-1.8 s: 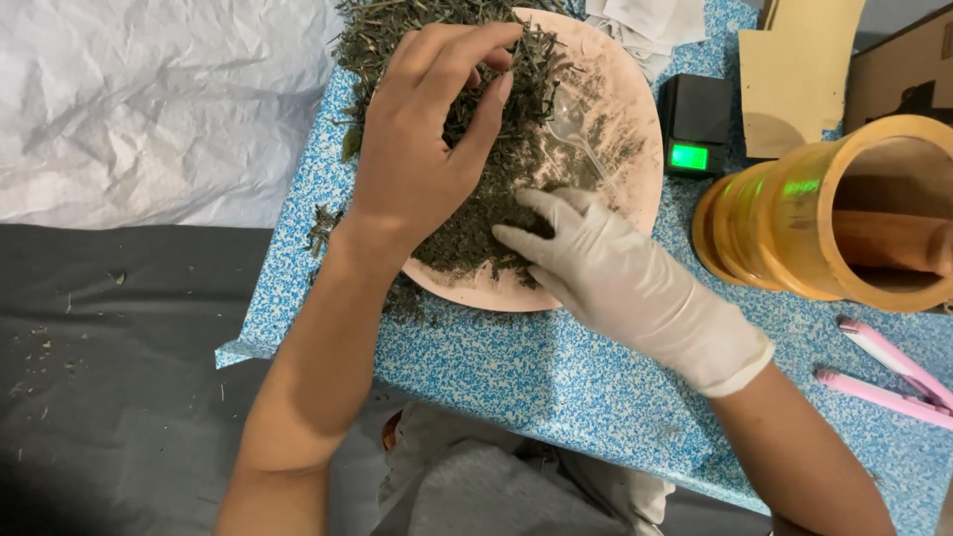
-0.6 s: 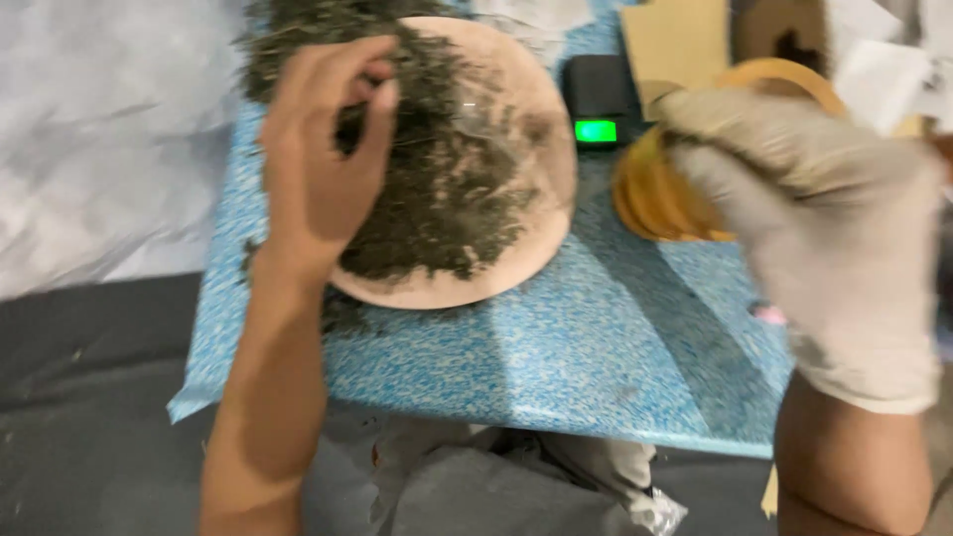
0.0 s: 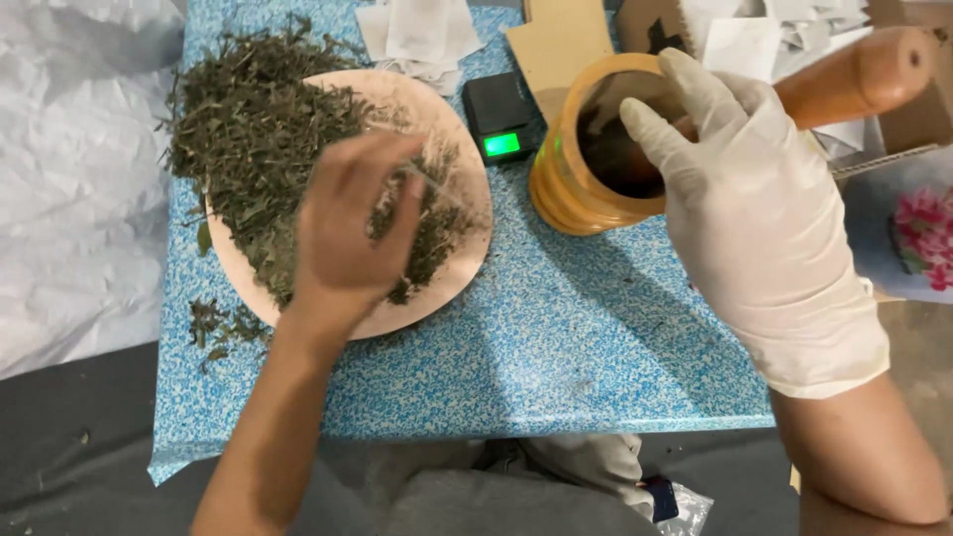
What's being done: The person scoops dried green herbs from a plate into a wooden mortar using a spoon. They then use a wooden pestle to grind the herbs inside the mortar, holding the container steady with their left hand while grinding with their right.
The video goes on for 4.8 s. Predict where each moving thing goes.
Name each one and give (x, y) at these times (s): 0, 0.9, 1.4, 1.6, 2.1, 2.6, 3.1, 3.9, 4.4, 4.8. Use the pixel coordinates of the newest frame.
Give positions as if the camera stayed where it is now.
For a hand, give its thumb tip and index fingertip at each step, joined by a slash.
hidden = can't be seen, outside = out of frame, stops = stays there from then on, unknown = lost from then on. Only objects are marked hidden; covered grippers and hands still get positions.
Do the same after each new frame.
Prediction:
wooden mortar: (603, 149) (603, 149) (653, 135) (655, 147) (636, 132) (645, 128) (651, 145) (651, 145) (648, 166) (639, 182)
wooden pestle: (797, 98) (797, 98) (797, 98) (797, 98) (797, 98) (797, 98) (797, 98) (797, 98) (693, 136) (717, 177)
left hand: (420, 184)/(421, 140) (612, 153)/(575, 219) (678, 108)/(695, 36) (703, 112)/(712, 46) (696, 52)/(710, 4) (679, 55)/(695, 21) (660, 31)/outside (656, 153)/(637, 60) (677, 249)/(580, 90) (655, 258)/(569, 131)
right hand: (693, 152)/(640, 100) (696, 175)/(705, 152) (572, 208)/(589, 146) (618, 166)/(627, 140) (580, 163)/(573, 179) (569, 190)/(599, 202) (655, 190)/(635, 147) (655, 283)/(679, 284) (695, 113)/(749, 72) (696, 164)/(707, 146)

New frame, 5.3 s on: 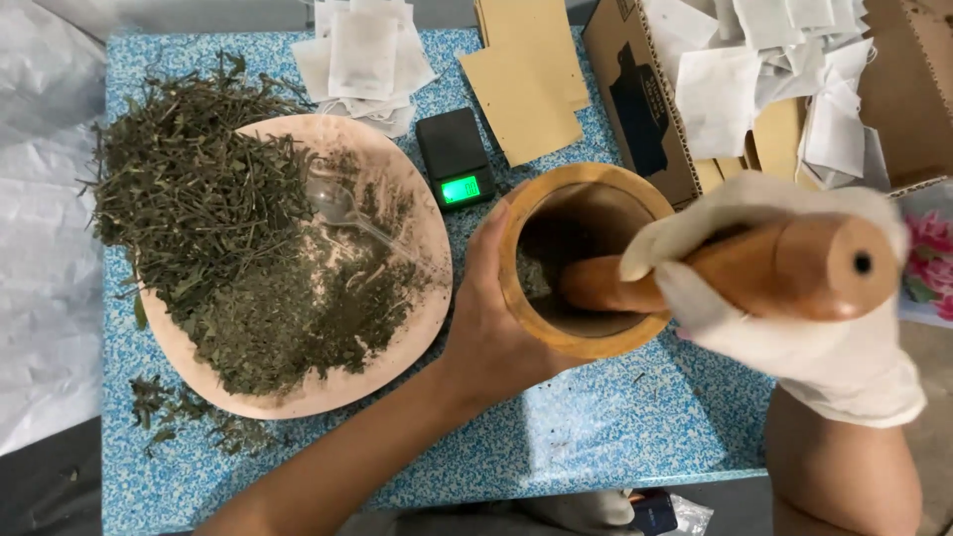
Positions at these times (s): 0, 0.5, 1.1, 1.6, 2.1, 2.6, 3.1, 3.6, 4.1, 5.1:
wooden pestle: (730, 274) (658, 250) (672, 272) (666, 256) (698, 259) (703, 275) (674, 247) (698, 249) (691, 271) (690, 286)
left hand: (617, 344)/(511, 202) (620, 336)/(508, 224) (621, 340)/(509, 221) (611, 338)/(510, 210) (612, 332)/(521, 208) (618, 334)/(508, 216) (612, 334)/(512, 214) stops
right hand: (659, 280)/(656, 270) (583, 259)/(583, 252) (601, 269)/(602, 283) (590, 245)/(593, 238) (623, 253)/(653, 247) (626, 255)/(631, 261) (585, 245)/(591, 234) (610, 243)/(625, 200) (611, 268)/(617, 270) (605, 244)/(626, 278)

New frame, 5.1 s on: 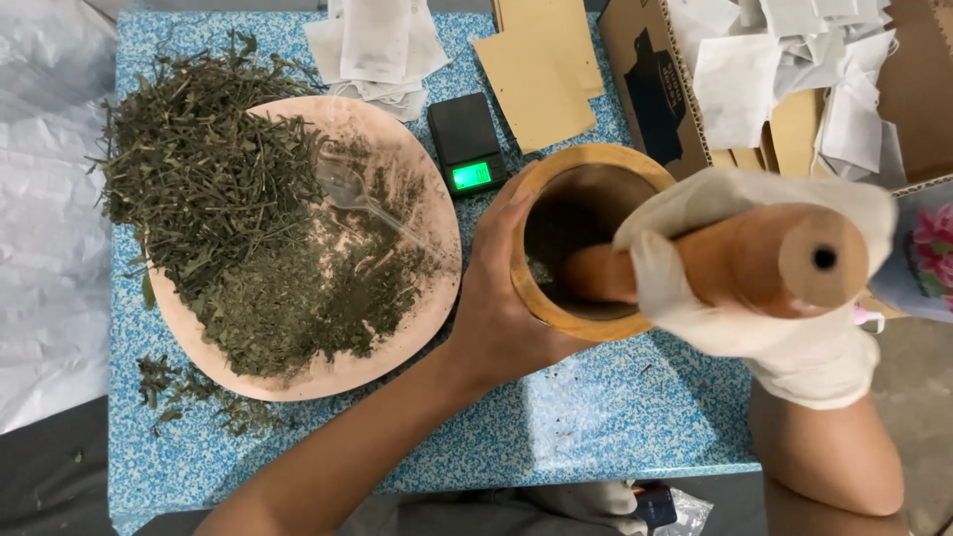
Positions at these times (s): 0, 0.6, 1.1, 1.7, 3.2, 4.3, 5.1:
wooden pestle: (712, 266) (706, 241) (701, 239) (737, 217) (748, 214) (693, 222) (705, 239)
left hand: (622, 328)/(533, 193) (618, 324)/(512, 203) (609, 331)/(509, 199) (611, 331)/(511, 198) (608, 329)/(514, 193) (612, 330)/(516, 192) (620, 325)/(528, 189)
right hand: (625, 224)/(645, 259) (622, 235)/(659, 237) (619, 228)/(620, 248) (650, 206)/(637, 192) (713, 201)/(801, 158) (615, 255)/(615, 201) (634, 296)/(615, 217)

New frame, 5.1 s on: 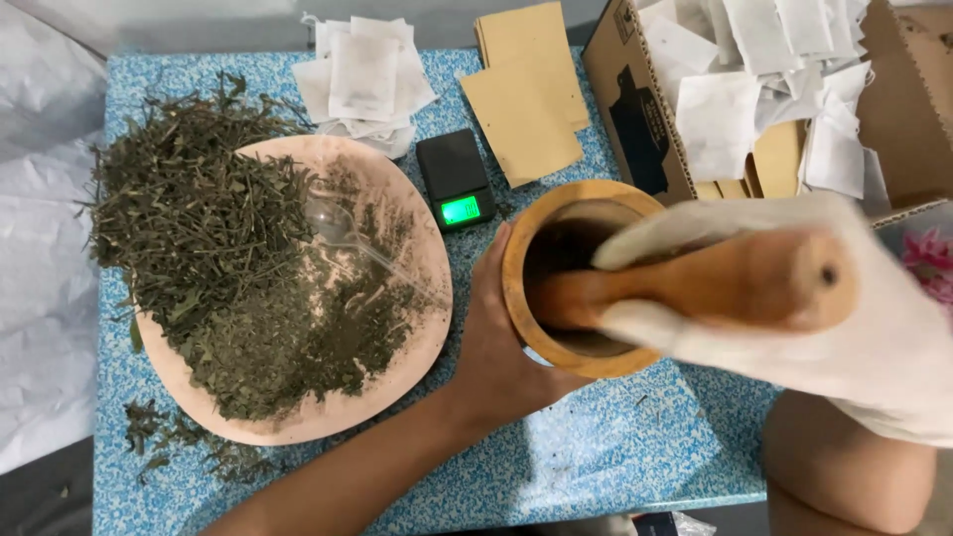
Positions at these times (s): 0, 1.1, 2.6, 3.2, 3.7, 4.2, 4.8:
wooden pestle: (692, 287) (676, 294) (687, 319) (722, 263) (690, 275) (670, 311) (714, 285)
right hand: (624, 343)/(602, 263) (600, 334)/(592, 261) (616, 366)/(599, 280) (699, 293)/(683, 236) (659, 319)/(640, 236) (630, 350)/(612, 248) (626, 293)/(632, 253)

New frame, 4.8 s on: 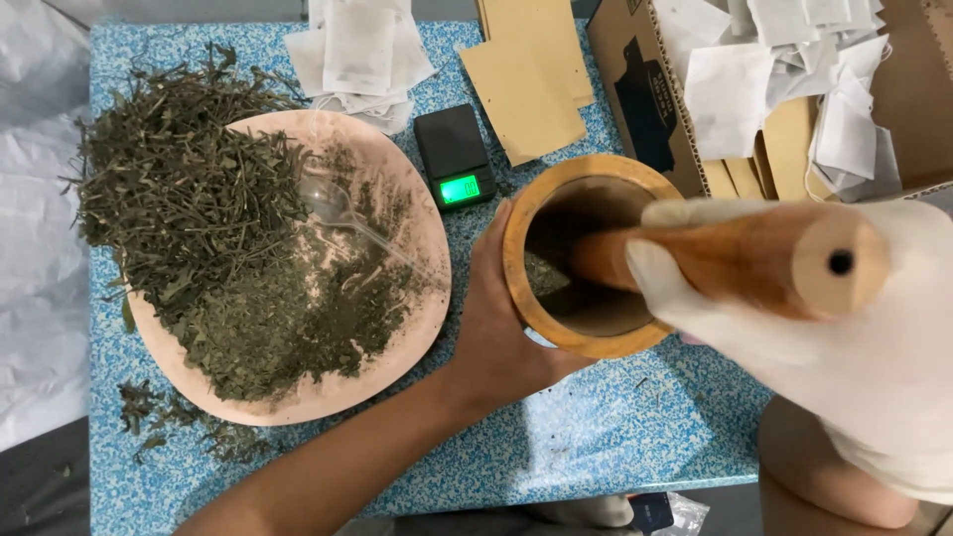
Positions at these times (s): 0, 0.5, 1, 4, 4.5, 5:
wooden mortar: (594, 256) (592, 255) (593, 257) (616, 260) stops
wooden pestle: (727, 261) (694, 243) (693, 277) (803, 269) (757, 265) (800, 246)
left hand: (609, 346)/(510, 209) (609, 346)/(509, 206) (613, 349)/(512, 208) (702, 285)/(616, 145) (698, 293)/(610, 141) (699, 284)/(616, 143)
right hand: (635, 269)/(641, 229) (620, 265)/(644, 240) (662, 273)/(622, 224) (689, 287)/(630, 217) (657, 297)/(640, 253) (709, 247)/(744, 208)

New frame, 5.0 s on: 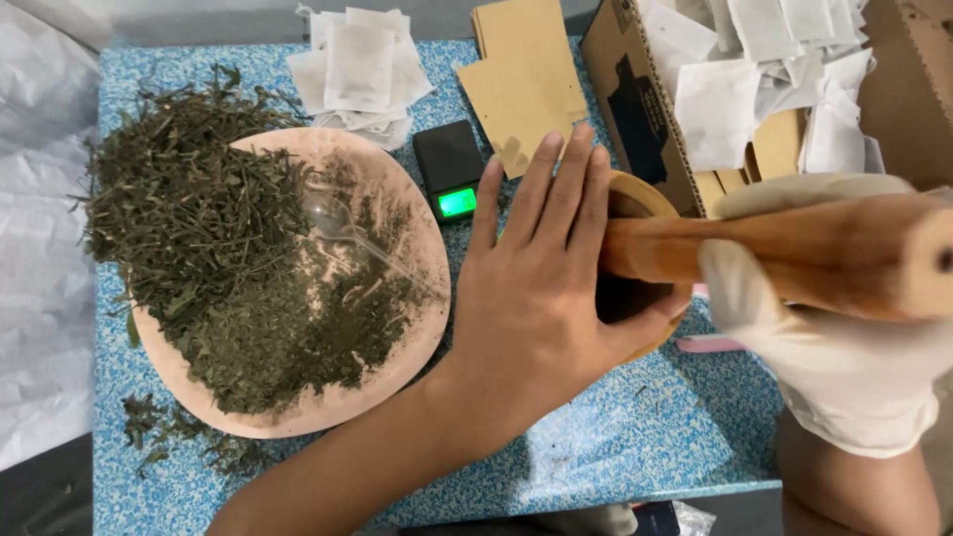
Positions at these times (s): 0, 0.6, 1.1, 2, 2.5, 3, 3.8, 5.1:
wooden mortar: (608, 270) (603, 271) (605, 272) (599, 264) (593, 269) stops
wooden pestle: (782, 255) (773, 268) (754, 274) (711, 311) (709, 276) (687, 285) (690, 300) (719, 255)
left hand: (686, 292)/(603, 158) (689, 298)/(600, 157) (680, 304)/(601, 159) (639, 394)/(588, 146) (625, 388)/(583, 134) (627, 388)/(580, 132) (621, 395)/(583, 135) (625, 394)/(588, 140)
right hand: (695, 257)/(729, 218) (691, 284)/(718, 228) (659, 309)/(685, 228) (619, 327)/(628, 263) (659, 327)/(640, 223) (618, 334)/(614, 226) (620, 337)/(615, 240) (634, 280)/(648, 216)

